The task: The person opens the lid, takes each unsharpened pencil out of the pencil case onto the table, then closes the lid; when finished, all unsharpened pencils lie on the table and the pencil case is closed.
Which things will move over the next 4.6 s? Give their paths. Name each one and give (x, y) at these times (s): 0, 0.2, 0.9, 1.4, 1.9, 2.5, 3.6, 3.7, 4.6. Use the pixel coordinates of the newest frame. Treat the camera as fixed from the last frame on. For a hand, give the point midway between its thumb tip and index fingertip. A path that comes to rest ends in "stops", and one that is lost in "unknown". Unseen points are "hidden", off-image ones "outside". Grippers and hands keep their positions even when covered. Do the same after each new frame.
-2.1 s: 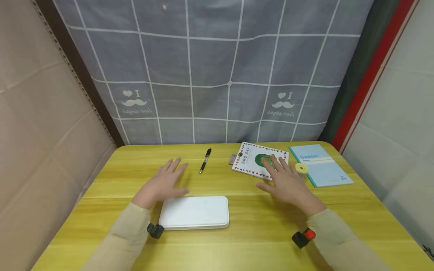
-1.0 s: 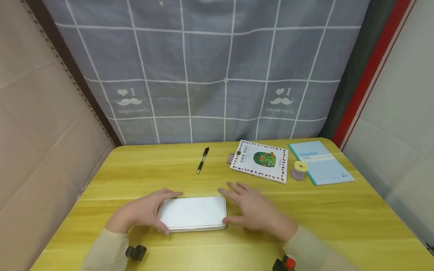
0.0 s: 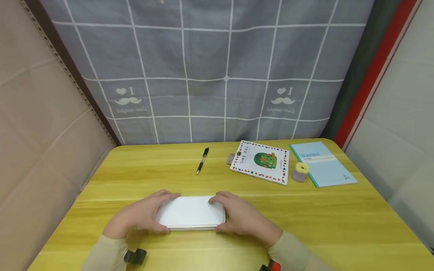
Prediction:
white hinged pencil case: (191, 212) (190, 211) (192, 207) (192, 206) (192, 206) (191, 207) (192, 204) (192, 203) (195, 195)
left hand: (174, 214) (174, 212) (173, 208) (173, 208) (174, 207) (171, 207) (165, 200) (163, 197) (164, 196)
right hand: (211, 218) (212, 216) (213, 212) (213, 212) (213, 211) (211, 203) (216, 192) (218, 189) (222, 175)

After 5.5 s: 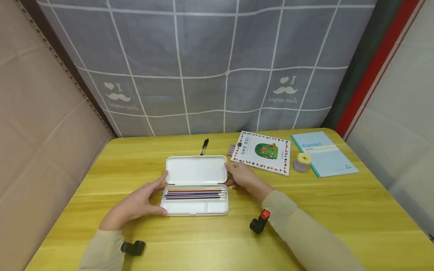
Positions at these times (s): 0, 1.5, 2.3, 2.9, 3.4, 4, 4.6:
yellow unsharpened pencil: (197, 190) (197, 190) (197, 190) (224, 173) (249, 172) (264, 181) (262, 181)
right hand: (223, 170) (214, 194) (214, 190) (244, 173) (268, 172) (284, 182) (280, 182)

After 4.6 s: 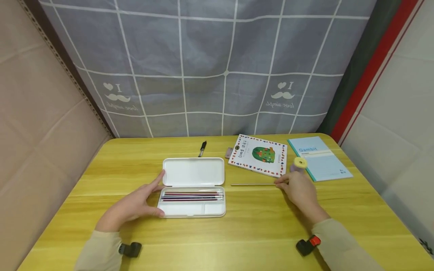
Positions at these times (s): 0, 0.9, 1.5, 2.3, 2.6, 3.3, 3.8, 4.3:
red unsharpened pencil: (193, 195) (193, 195) (193, 195) (193, 195) (192, 195) (192, 194) (204, 185) (223, 181)
right hand: (277, 185) (264, 179) (217, 189) (206, 196) (205, 196) (205, 194) (218, 184) (236, 182)

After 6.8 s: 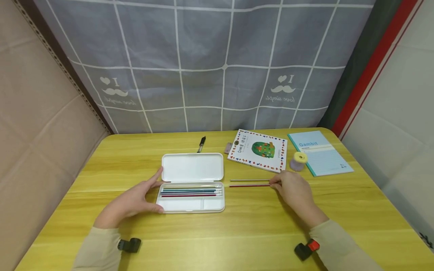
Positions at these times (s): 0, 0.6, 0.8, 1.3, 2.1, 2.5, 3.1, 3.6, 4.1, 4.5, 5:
dark blue unsharpened pencil: (191, 193) (191, 193) (191, 193) (191, 193) (191, 193) (191, 193) (192, 191) (196, 188) (219, 184) (235, 180) (249, 179)
right hand: (271, 187) (269, 185) (262, 182) (240, 181) (209, 192) (206, 192) (207, 192) (221, 185) (239, 182) (255, 179) (270, 181)

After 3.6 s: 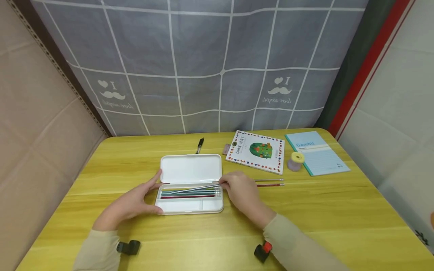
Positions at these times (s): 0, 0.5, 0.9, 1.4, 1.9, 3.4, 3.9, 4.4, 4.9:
dark blue unsharpened pencil: (195, 189) (217, 184) (233, 180) (247, 179) (255, 183) (255, 191) stops
right hand: (220, 185) (237, 182) (253, 179) (268, 180) (277, 184) (275, 190) (270, 189) (239, 184) (210, 192)

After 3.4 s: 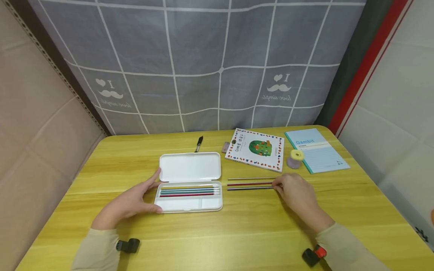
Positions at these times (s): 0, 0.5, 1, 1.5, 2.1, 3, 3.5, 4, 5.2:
teal unsharpened pencil: (190, 193) (190, 193) (190, 193) (190, 193) (190, 193) (189, 190) (200, 184) (231, 179) (253, 191)
right hand: (275, 188) (270, 187) (238, 183) (210, 191) (205, 189) (205, 190) (222, 180) (252, 179) (273, 190)

